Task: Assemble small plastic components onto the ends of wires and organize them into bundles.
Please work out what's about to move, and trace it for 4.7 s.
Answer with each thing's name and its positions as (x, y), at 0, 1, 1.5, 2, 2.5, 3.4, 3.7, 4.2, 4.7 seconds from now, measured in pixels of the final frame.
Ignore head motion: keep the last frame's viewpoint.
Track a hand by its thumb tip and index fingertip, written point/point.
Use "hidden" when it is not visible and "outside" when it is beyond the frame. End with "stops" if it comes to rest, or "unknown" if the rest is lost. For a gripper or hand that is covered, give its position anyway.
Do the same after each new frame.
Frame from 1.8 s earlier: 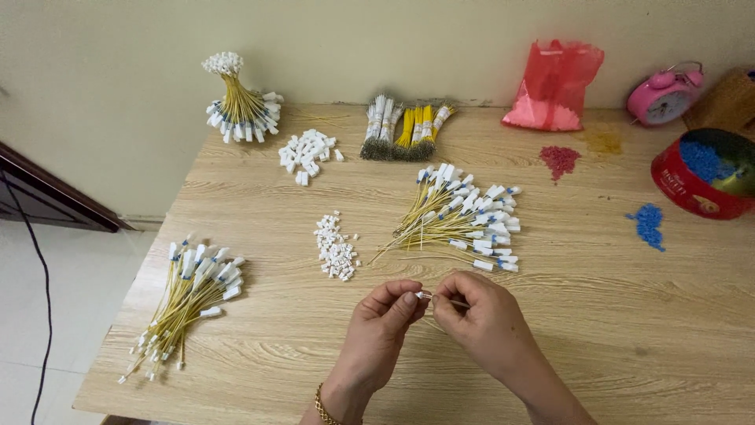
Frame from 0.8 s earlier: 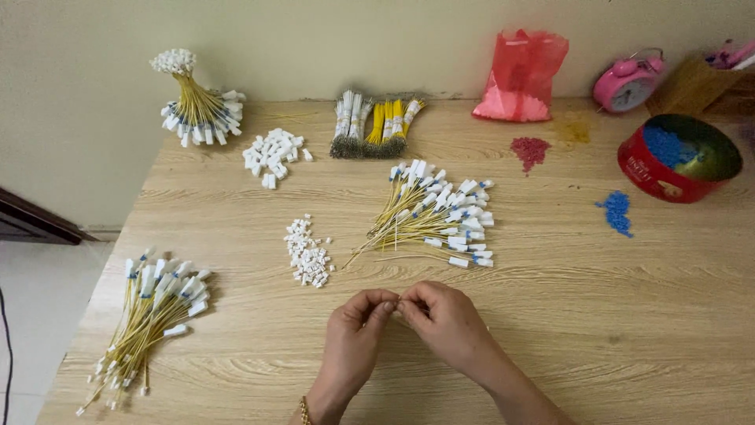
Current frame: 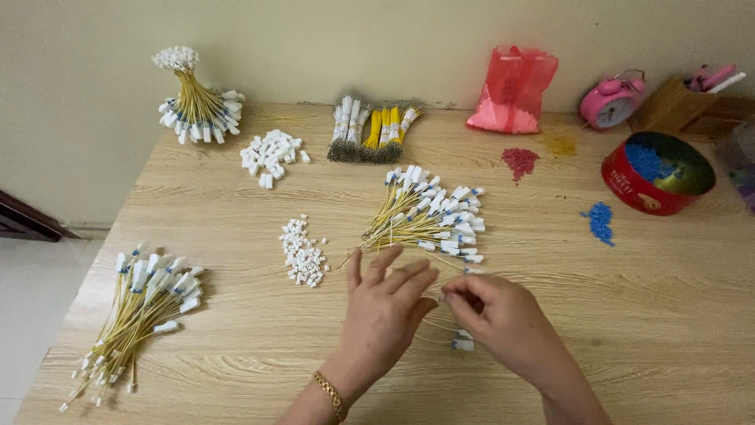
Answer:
yellow wire with white and blue connector: (444, 295) (421, 302) (426, 300) (429, 302) (434, 295) (430, 303) (432, 308) (430, 309) (433, 314)
left hand: (428, 299)/(428, 270) (388, 301)/(387, 299) (383, 298)/(390, 296) (386, 297)/(384, 297) (360, 268)/(358, 262) (372, 296)/(372, 290) (383, 304)/(388, 296) (387, 306)/(393, 299) (389, 311)/(395, 306)
right hand: (451, 297)/(450, 289) (401, 304)/(404, 297) (409, 299)/(409, 303) (408, 302)/(411, 305) (412, 297)/(413, 296) (409, 302)/(411, 308) (409, 306)/(410, 311) (410, 308)/(411, 313) (412, 308)/(414, 316)

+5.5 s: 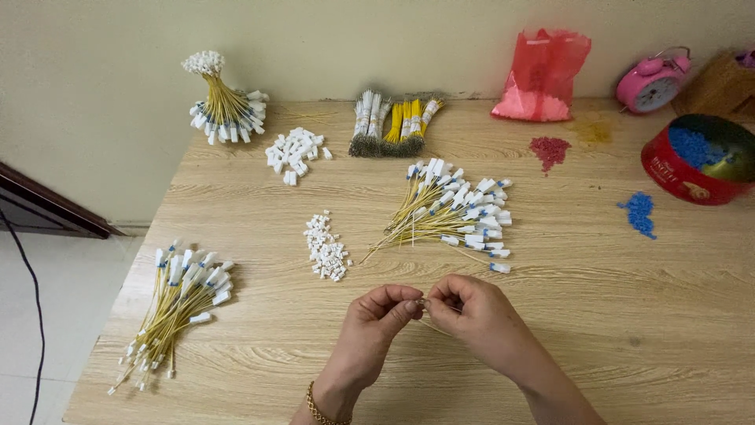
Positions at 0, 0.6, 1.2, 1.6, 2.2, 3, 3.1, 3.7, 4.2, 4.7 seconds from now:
yellow wire with white and blue connector: (464, 254) (464, 254) (475, 252) (463, 291) (445, 293) (452, 297) (453, 299) stops
small white plastic connector: (421, 302) hidden hidden hidden hidden hidden hidden (396, 299) (396, 299) hidden
small white plastic connector: hidden hidden hidden hidden hidden hidden hidden hidden (386, 276) (418, 292)
left hand: (413, 305)/(419, 299) (403, 302)/(407, 295) (441, 291)/(431, 255) (430, 296)/(428, 298) (398, 287)/(412, 289) (408, 295)/(414, 289) (410, 296)/(414, 295) (354, 263)/(350, 258) (384, 280)/(383, 277) (412, 296)/(417, 289)
right hand: (429, 304)/(432, 308) (457, 277)/(463, 278) (507, 272)/(509, 248) (510, 300)/(508, 262) (424, 297)/(425, 293) (434, 297)/(431, 300) (432, 300)/(431, 304) (438, 296)/(438, 297) (436, 297)/(437, 302) (435, 298)/(437, 305)

